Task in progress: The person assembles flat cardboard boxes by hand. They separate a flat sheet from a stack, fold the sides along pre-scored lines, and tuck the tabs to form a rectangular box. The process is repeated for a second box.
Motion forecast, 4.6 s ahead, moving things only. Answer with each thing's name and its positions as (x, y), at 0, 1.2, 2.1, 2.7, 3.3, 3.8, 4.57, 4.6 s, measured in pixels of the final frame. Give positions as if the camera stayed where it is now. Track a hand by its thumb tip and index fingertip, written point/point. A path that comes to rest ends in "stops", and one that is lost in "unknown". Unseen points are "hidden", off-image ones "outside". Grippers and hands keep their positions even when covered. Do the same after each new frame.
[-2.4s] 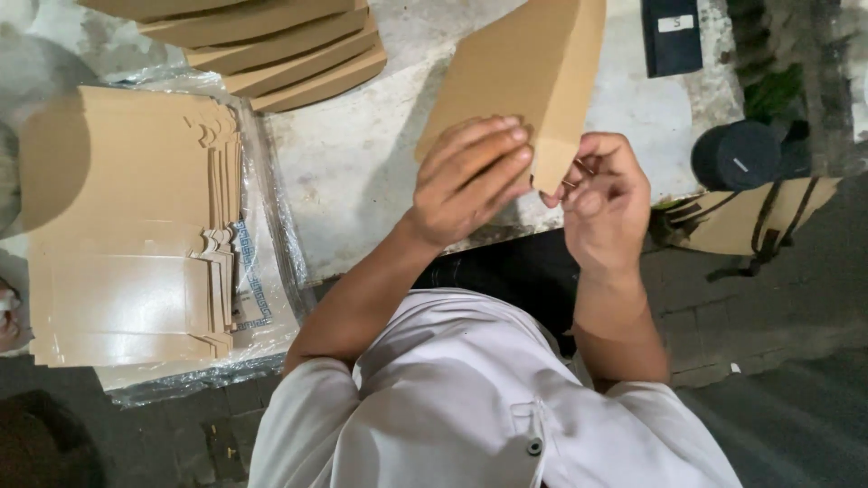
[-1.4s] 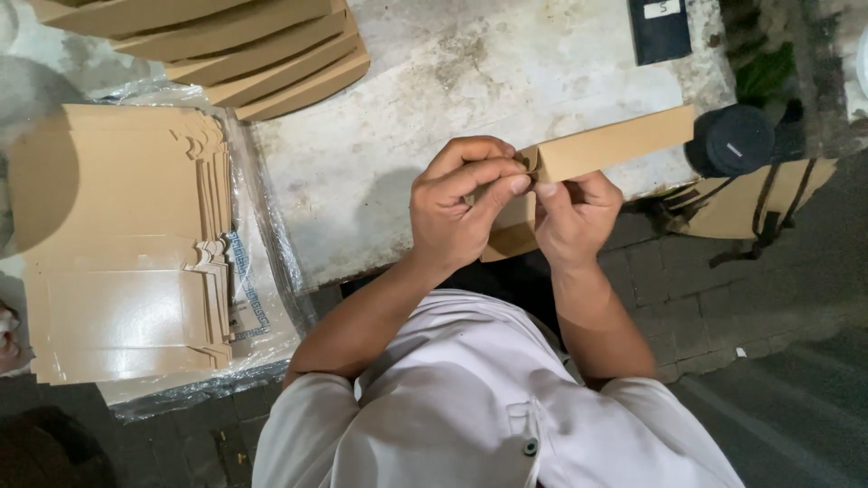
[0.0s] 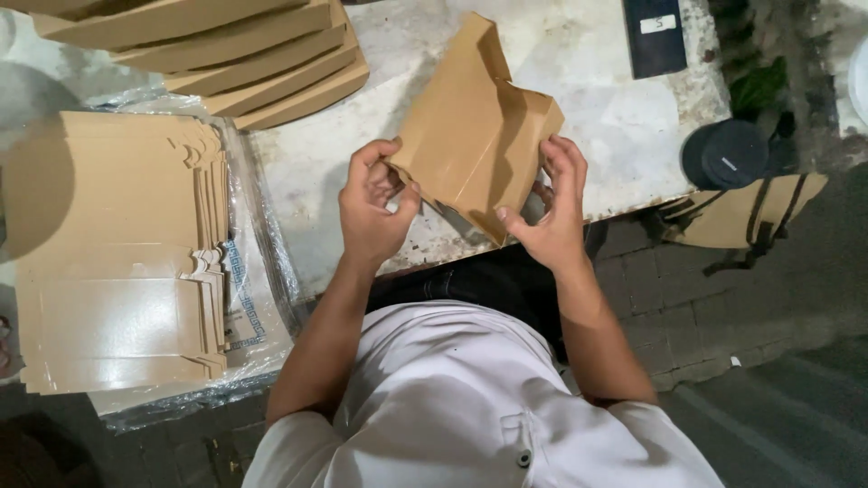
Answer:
folded brown cardboard box: (475, 136) (493, 124) (488, 115) (430, 13) stops
brown die-cut cardboard sheet: (103, 249) (103, 249) (103, 249) (103, 249) (103, 249) (103, 249) (161, 196) (163, 195)
left hand: (413, 186)/(392, 150) (469, 211)/(450, 181) (500, 211)/(463, 158) (402, 55)/(402, 35) (216, 248)/(159, 241) (208, 249)/(204, 247) (207, 239)/(199, 246) (208, 239)/(200, 247)
right hand: (495, 208)/(544, 144) (495, 195)/(492, 187) (488, 220)/(520, 184) (526, 188)/(533, 169) (478, 194)/(482, 191) (487, 201)/(486, 203) (495, 196)/(491, 194) (496, 196)/(491, 194)

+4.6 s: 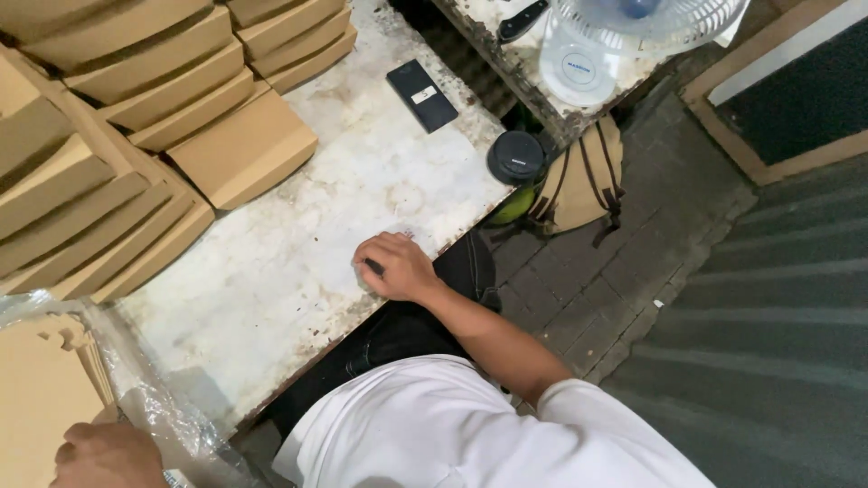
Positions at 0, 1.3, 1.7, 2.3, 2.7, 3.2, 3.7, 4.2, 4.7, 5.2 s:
brown die-cut cardboard sheet: (34, 413) (42, 407) (105, 386) (272, 331) (401, 184) (416, 197) (400, 181) (388, 171) stops
right hand: (360, 263)/(357, 263) (360, 264)/(360, 264) (360, 261)/(360, 263) (406, 243)/(404, 243) (471, 246)/(453, 213) (472, 231)/(481, 203) (488, 261)/(494, 253) (464, 244)/(475, 239) (445, 249)/(442, 235) (445, 249)/(440, 238)

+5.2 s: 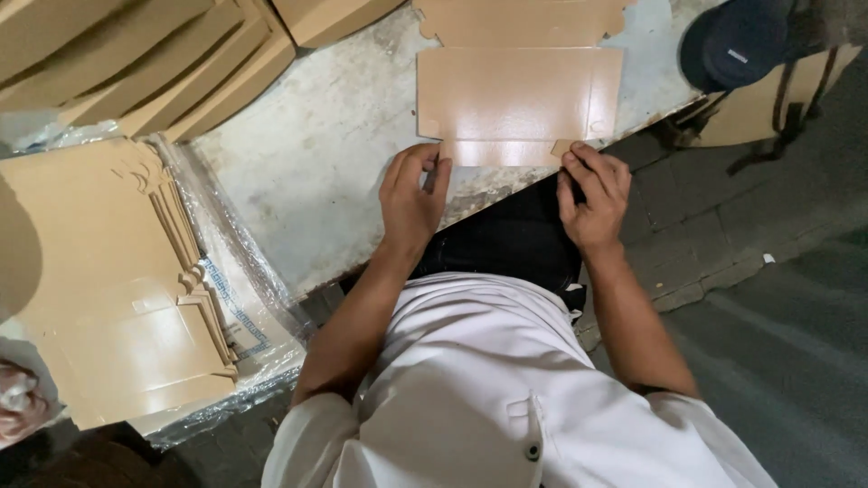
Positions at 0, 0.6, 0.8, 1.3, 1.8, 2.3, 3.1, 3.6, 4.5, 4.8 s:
brown die-cut cardboard sheet: (519, 49) (520, 44) (523, 33) (524, 41) (516, 40) (509, 38) (526, 68) (531, 92) (537, 103) (527, 94)
left hand: (447, 159)/(439, 148) (461, 172)/(466, 154) (455, 172)/(466, 147) (403, 160)/(386, 132) (431, 143)/(413, 119) (431, 140)/(422, 115) (434, 133)/(389, 107) (440, 163)/(393, 129) (450, 177)/(447, 161) (451, 172)/(455, 162)
right hand: (562, 170)/(562, 155) (575, 166)/(560, 152) (577, 167)/(561, 154) (620, 159)/(634, 134) (608, 138)/(603, 116) (574, 113)/(570, 107) (552, 169)/(551, 163) (552, 189)/(552, 183) (549, 198)/(562, 175) (545, 189)/(557, 162)

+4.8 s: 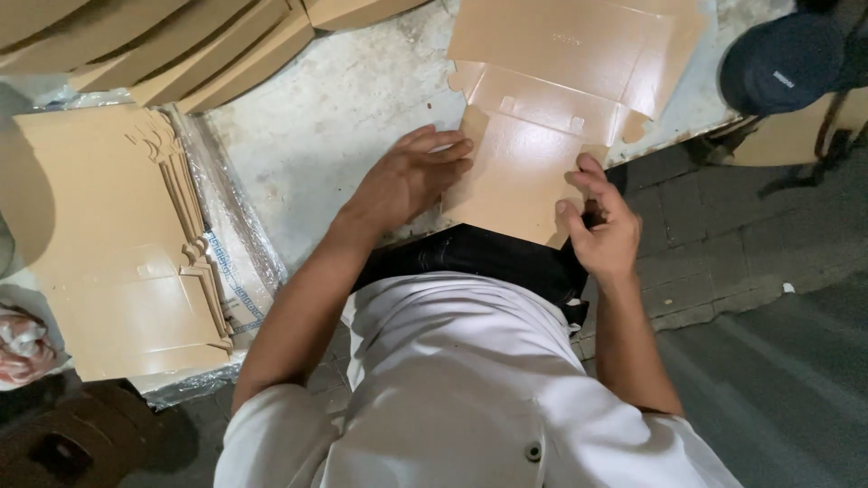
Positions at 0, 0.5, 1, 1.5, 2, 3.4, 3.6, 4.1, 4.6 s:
brown die-cut cardboard sheet: (551, 102) (547, 87) (541, 109) (554, 65) (552, 48) (541, 80) (539, 99) (530, 104) (531, 78)
left hand: (463, 174)/(468, 164) (469, 172)/(486, 111) (450, 176)/(470, 105) (463, 148)/(478, 103) (458, 156)/(487, 71) (470, 174)/(477, 100) (477, 200)/(477, 128) (476, 214)/(473, 146) (484, 198)/(480, 131)
right hand: (558, 201)/(574, 176) (562, 196)/(572, 165) (552, 213)/(571, 167) (564, 173)/(578, 131) (549, 188)/(585, 93) (624, 139)/(656, 100) (618, 132)/(662, 95) (605, 135)/(628, 99) (581, 139)/(579, 99)

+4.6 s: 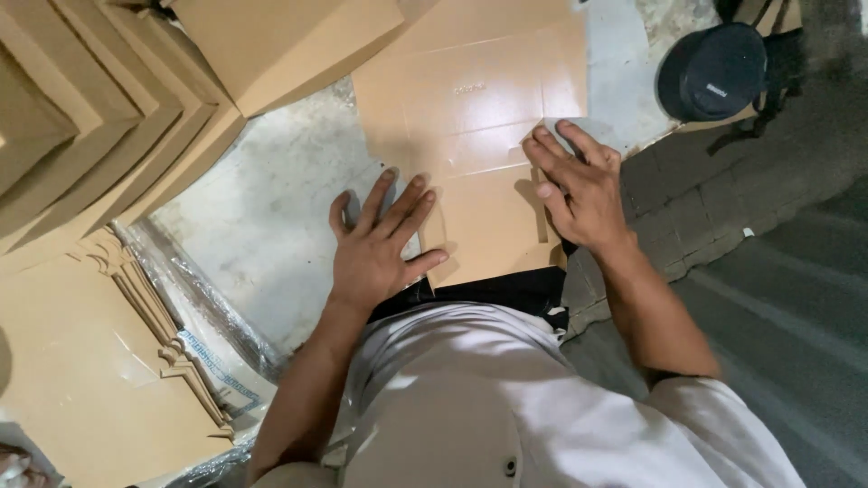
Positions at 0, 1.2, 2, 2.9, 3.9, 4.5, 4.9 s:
brown die-cut cardboard sheet: (477, 141) (463, 153) (458, 155) (455, 128) (463, 212) (455, 208) (457, 197)
left hand: (454, 253)/(437, 195) (424, 233)/(394, 193) (397, 189)/(383, 174) (412, 185)/(407, 164) (388, 219)/(351, 188) (382, 200)/(338, 168) (382, 185)/(337, 156)
right hand: (536, 185)/(527, 144) (530, 163)/(525, 132) (433, 219)/(432, 201) (426, 205)/(424, 172) (558, 156)/(579, 129) (518, 163)/(518, 142) (508, 162)/(513, 130)

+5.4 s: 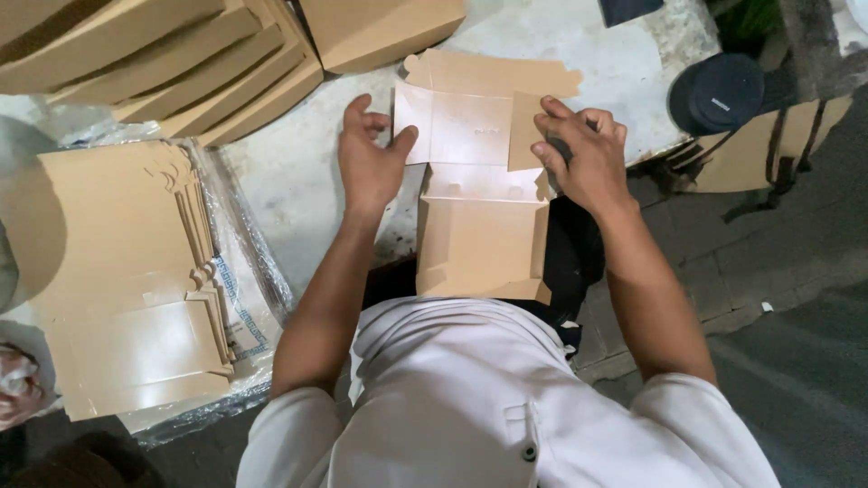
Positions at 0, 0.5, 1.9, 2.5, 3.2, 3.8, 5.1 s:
brown die-cut cardboard sheet: (484, 176) (484, 180) (491, 186) (494, 174) (494, 179) (496, 172) (424, 150)
left hand: (409, 130)/(368, 101) (436, 154)/(393, 115) (450, 131)/(458, 115) (456, 156)/(468, 112) (469, 155)/(472, 99) (475, 164)/(487, 116) (515, 199)/(522, 187)
right hand: (532, 148)/(539, 123) (535, 145)/(541, 123) (530, 144)/(542, 128) (527, 147)/(546, 116) (551, 129)/(569, 105) (604, 128)/(609, 90) (544, 167)/(538, 160)

